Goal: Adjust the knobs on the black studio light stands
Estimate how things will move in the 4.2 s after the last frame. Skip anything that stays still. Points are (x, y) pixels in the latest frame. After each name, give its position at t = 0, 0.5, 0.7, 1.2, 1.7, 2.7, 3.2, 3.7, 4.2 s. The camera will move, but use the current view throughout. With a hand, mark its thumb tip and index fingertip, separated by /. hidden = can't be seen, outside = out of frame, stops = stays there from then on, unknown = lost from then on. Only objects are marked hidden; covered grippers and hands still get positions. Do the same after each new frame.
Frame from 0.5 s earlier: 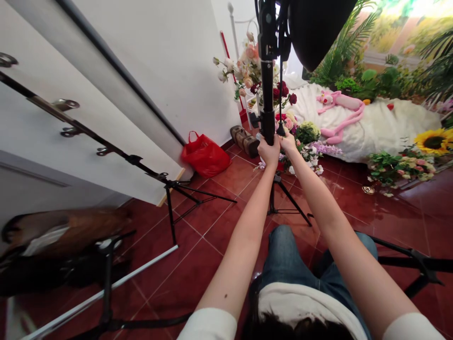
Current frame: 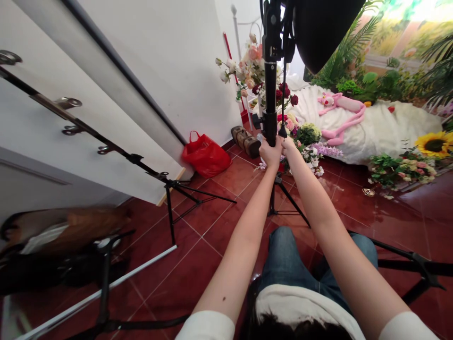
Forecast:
black light stand with round reflector lamp: (270, 132) (271, 131) (271, 131) (271, 132) (270, 132) (293, 164) stops
black light stand with yellow-marked lamp: (440, 268) (440, 268) (440, 268) (440, 268) (440, 268) (440, 268) outside outside outside
left hand: (276, 133)/(272, 136) (276, 134)/(272, 135) (276, 134)/(272, 135) (276, 134)/(271, 134) (277, 134)/(270, 135) (401, 196)/(387, 185) outside outside outside

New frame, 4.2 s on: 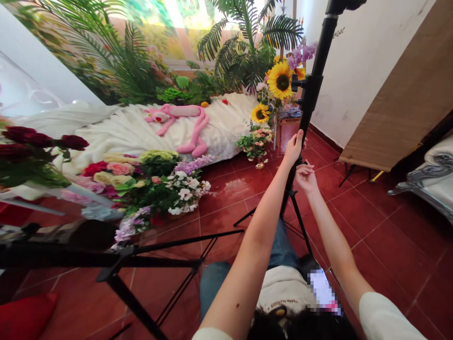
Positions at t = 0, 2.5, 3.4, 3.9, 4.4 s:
black light stand with yellow-marked lamp: (303, 127) hidden (299, 147) stops
right hand: (304, 162)/(311, 168) (300, 155)/(306, 146) (305, 159)/(303, 169) (305, 159)/(304, 171) (300, 163)/(303, 166)

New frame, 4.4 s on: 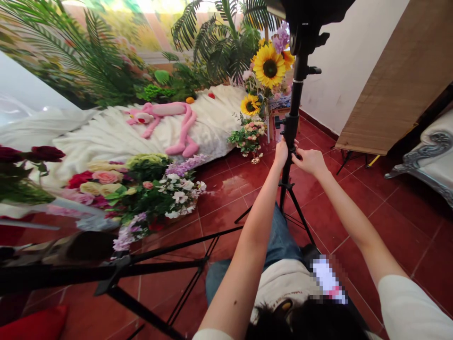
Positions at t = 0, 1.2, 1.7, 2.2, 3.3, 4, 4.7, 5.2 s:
black light stand with round reflector lamp: (46, 276) (46, 276) outside outside outside outside outside hidden
black light stand with yellow-marked lamp: (290, 136) (90, 316) stops
right hand: (293, 155)/(296, 157) (293, 152)/(296, 161) (295, 157)/(296, 167) (168, 213)/(188, 214) outside outside outside outside

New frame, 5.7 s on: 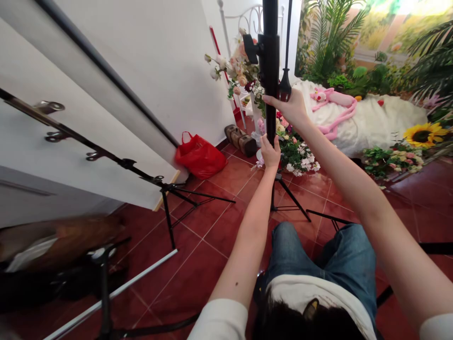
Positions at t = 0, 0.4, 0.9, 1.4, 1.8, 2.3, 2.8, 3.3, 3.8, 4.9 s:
black light stand with round reflector lamp: (271, 125) (272, 126) (273, 125) (274, 125) (272, 125) (272, 126) (274, 124) (272, 124) (272, 124) (344, 171)
left hand: (276, 136)/(270, 134) (276, 138)/(270, 134) (275, 136)/(270, 135) (276, 136)/(270, 136) (276, 137)/(270, 136) (276, 137)/(270, 135) (276, 137)/(270, 136) (275, 136)/(270, 136) (278, 137)/(270, 135) (375, 195)/(375, 199)
right hand: (262, 96)/(269, 99) (283, 141)/(282, 136) (282, 128)/(282, 136) (276, 123)/(275, 131) (283, 130)/(280, 133) (275, 133)/(281, 130) (278, 135)/(277, 136) (280, 131)/(282, 141) (292, 168)/(293, 168) (443, 288)/(440, 285)

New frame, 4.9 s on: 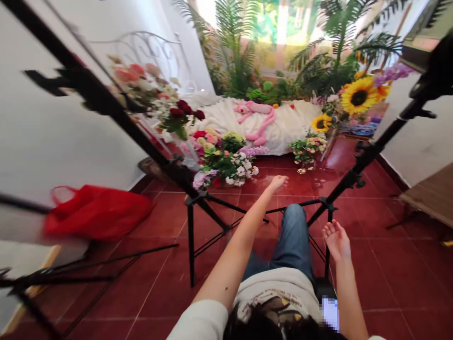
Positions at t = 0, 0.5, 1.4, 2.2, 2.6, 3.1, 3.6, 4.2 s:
black light stand with yellow-marked lamp: (368, 157) (362, 160) (365, 159) (364, 159) (365, 157) (373, 150) stops
left hand: (286, 177)/(287, 180) (368, 169)/(367, 170) (366, 159)/(364, 169) (370, 166)/(364, 168) (366, 172)/(363, 166) (366, 162)/(362, 170) stops
right hand: (334, 223)/(333, 221) (361, 249)/(358, 247) (363, 181)/(371, 183) (376, 178)/(378, 177) (347, 158)/(350, 160) (366, 130)/(367, 136) (377, 129)/(383, 124) (357, 182)/(360, 188)

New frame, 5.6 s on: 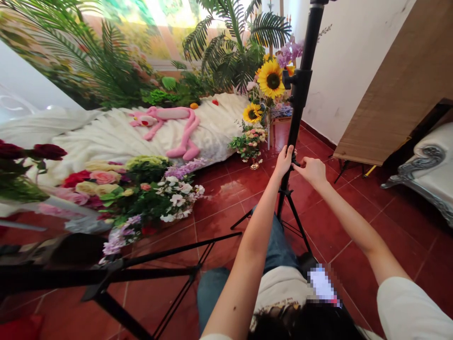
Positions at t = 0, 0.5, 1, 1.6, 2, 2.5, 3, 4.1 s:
black light stand with yellow-marked lamp: (293, 132) (294, 132) (296, 135) (237, 219) stops
left hand: (293, 143)/(294, 152) (292, 143)/(294, 152) (292, 150)/(293, 153) (159, 236)/(168, 234) outside outside outside outside
right hand: (293, 165)/(299, 167) (292, 160)/(299, 170) (294, 159)/(299, 171) (249, 191)/(255, 193) (147, 238)/(160, 234) (9, 256)/outside outside outside

